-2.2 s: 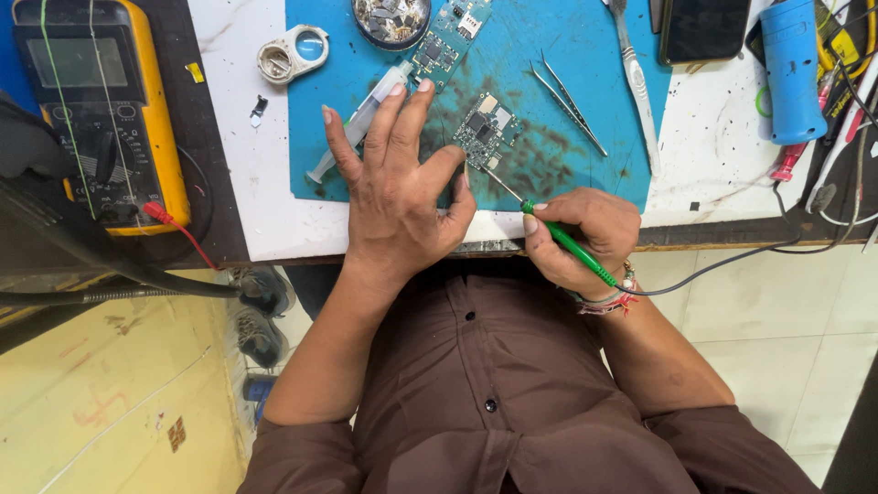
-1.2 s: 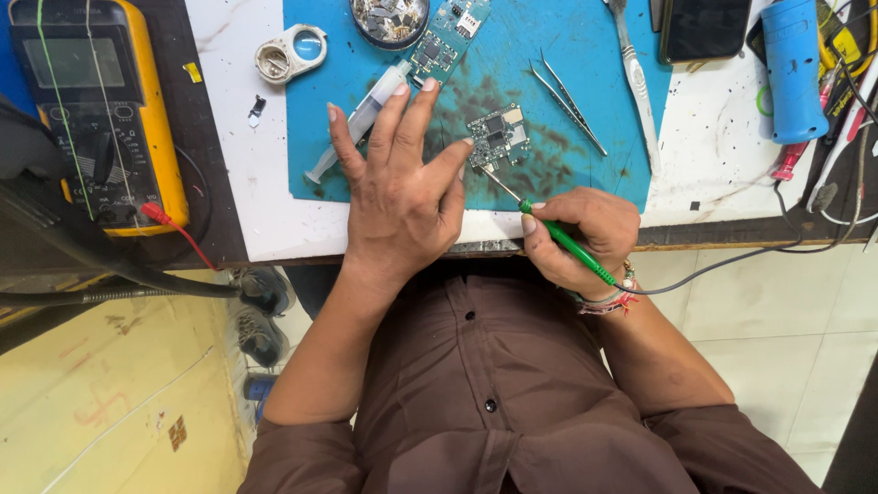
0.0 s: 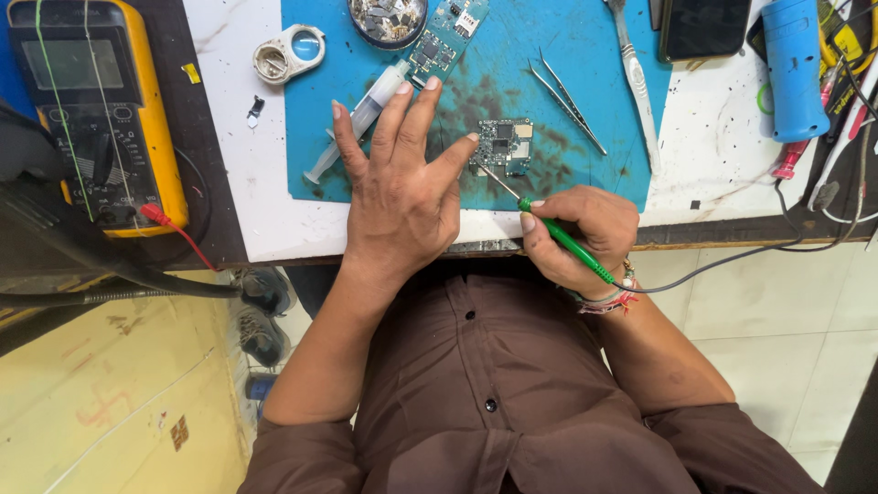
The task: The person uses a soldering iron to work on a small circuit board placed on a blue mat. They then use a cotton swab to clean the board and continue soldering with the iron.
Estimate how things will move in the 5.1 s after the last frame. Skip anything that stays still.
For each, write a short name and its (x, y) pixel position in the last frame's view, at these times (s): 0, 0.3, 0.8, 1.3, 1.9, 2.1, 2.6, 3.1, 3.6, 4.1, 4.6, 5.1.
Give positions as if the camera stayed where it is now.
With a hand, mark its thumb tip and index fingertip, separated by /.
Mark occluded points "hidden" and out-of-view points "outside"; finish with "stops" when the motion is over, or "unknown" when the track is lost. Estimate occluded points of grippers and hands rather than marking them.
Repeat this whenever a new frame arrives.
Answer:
green-handled soldering iron: (550, 226) (550, 224) (551, 226) (551, 226) (549, 225) (550, 225) (568, 218) (554, 224) (543, 219) stops
small square circuit board: (502, 147) (502, 147) (502, 147) (502, 147) (502, 147) (502, 147) (502, 147) (490, 161) stops
left hand: (453, 171)/(471, 145) (453, 171)/(472, 144) (453, 171)/(472, 146) (454, 171)/(471, 145) (455, 171)/(470, 147) (456, 172)/(471, 146) (477, 184)/(459, 133) (473, 186)/(460, 134) (477, 191)/(448, 154) stops
right hand: (527, 211)/(540, 206) (529, 212)/(541, 206) (530, 211)/(543, 206) (530, 210)/(543, 206) (529, 212)/(541, 206) (530, 213)/(542, 207) (552, 205)/(565, 199) (534, 209)/(546, 203) (519, 209)/(533, 199) stops

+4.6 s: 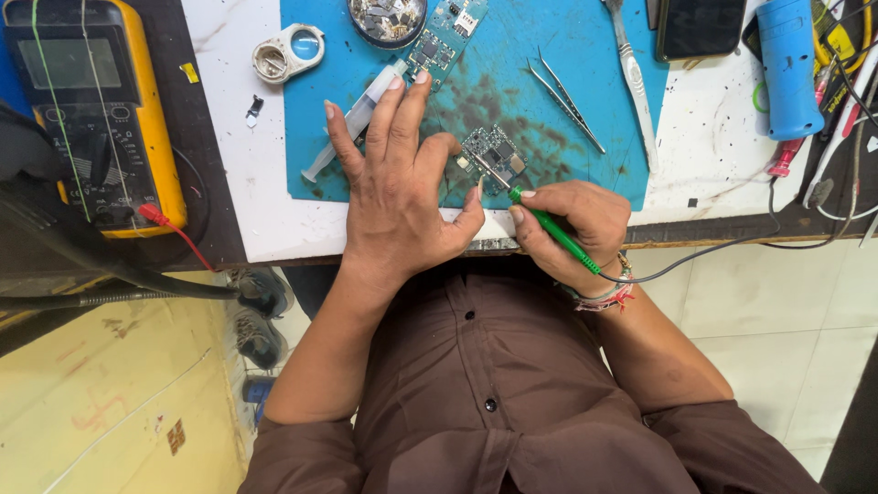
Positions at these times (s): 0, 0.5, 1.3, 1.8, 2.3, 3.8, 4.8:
green-handled soldering iron: (540, 217) (540, 217) (547, 214) (548, 215) (549, 214) (571, 208) (550, 212)
small square circuit board: (490, 159) (490, 159) (486, 170) (486, 171) (486, 171) (469, 164) (461, 159)
left hand: (478, 189)/(449, 152) (478, 188)/(450, 151) (465, 187)/(465, 149) (466, 185)/(465, 148) (464, 185)/(466, 150) (476, 201)/(462, 137) (476, 191)/(461, 147)
right hand: (516, 207)/(530, 196) (518, 209)/(531, 197) (527, 201)/(540, 195) (527, 203)/(539, 197) (528, 202)/(539, 196) (554, 195)/(570, 188) (531, 197)/(543, 194)

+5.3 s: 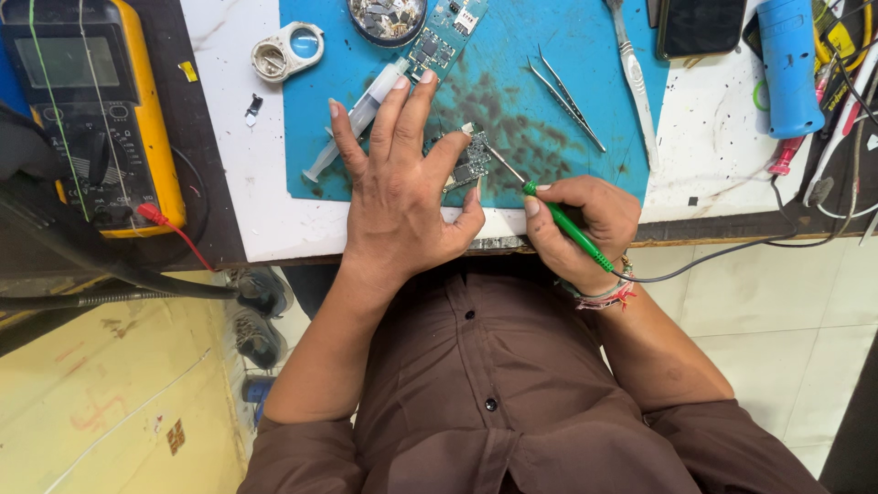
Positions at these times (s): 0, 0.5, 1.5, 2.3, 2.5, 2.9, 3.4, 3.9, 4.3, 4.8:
left hand: (477, 190)/(462, 145) (477, 189)/(463, 145) (470, 195)/(467, 146) (469, 191)/(459, 168) (472, 188)/(461, 167) stops

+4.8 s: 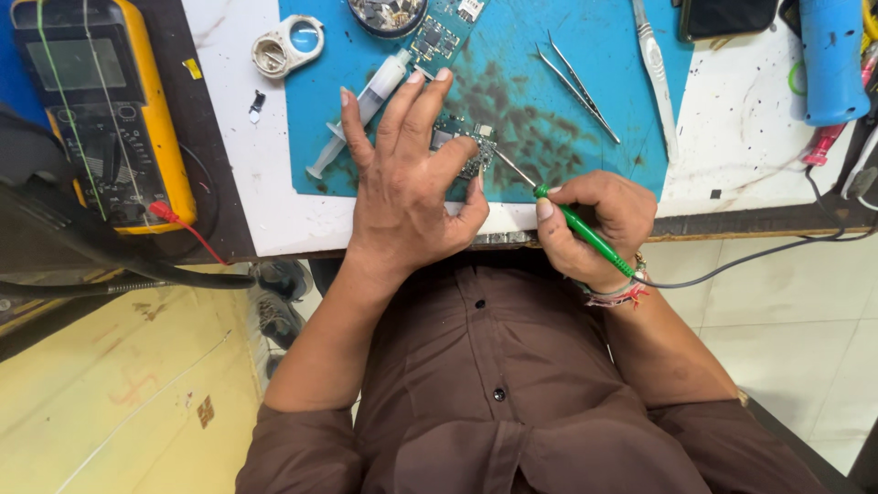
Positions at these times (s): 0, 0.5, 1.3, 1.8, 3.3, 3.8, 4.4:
green-handled soldering iron: (565, 214) (566, 213) (567, 216) (577, 200) (570, 226) stops
small square circuit board: (464, 144) (464, 143) (465, 148) (461, 154) (479, 134) stops
left hand: (479, 178)/(468, 157) (480, 178)/(467, 158) (481, 181)/(466, 159) (479, 185)/(432, 137) (473, 181)/(465, 172) stops
right hand: (543, 198)/(559, 197) (544, 198)/(560, 197) (547, 199)/(562, 200) (563, 191)/(581, 183) (552, 208)/(567, 208) stops

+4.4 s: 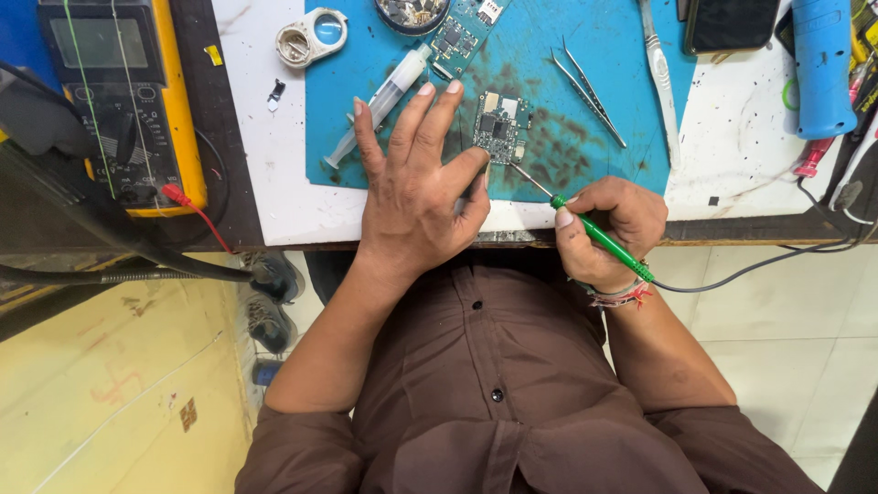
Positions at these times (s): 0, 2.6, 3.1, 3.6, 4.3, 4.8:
white cotton wad: hidden hidden (513, 145) (515, 142) (516, 145) (536, 138)
left hand: (487, 178)/(480, 165) (487, 178)/(484, 153) (485, 178)/(488, 141) stops

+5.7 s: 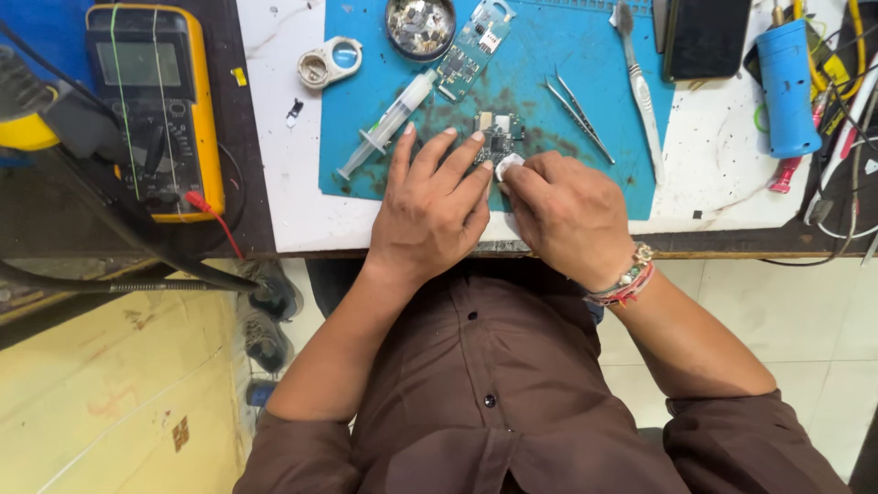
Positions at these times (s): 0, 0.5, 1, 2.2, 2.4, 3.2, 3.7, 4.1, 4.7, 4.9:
curved metal tweezers: (580, 121) (580, 121) (580, 121) (580, 121) (580, 121) (580, 121) (574, 121) (595, 138) (590, 160) (573, 189)
right hand: (510, 189)/(507, 175) (514, 188)/(505, 178) (507, 189)/(508, 180) (520, 188)/(506, 168) (519, 189)/(504, 170) (526, 173)/(523, 164) (579, 132)/(595, 119) (598, 138)/(609, 135) (561, 147)/(560, 131) (549, 176)/(554, 159)

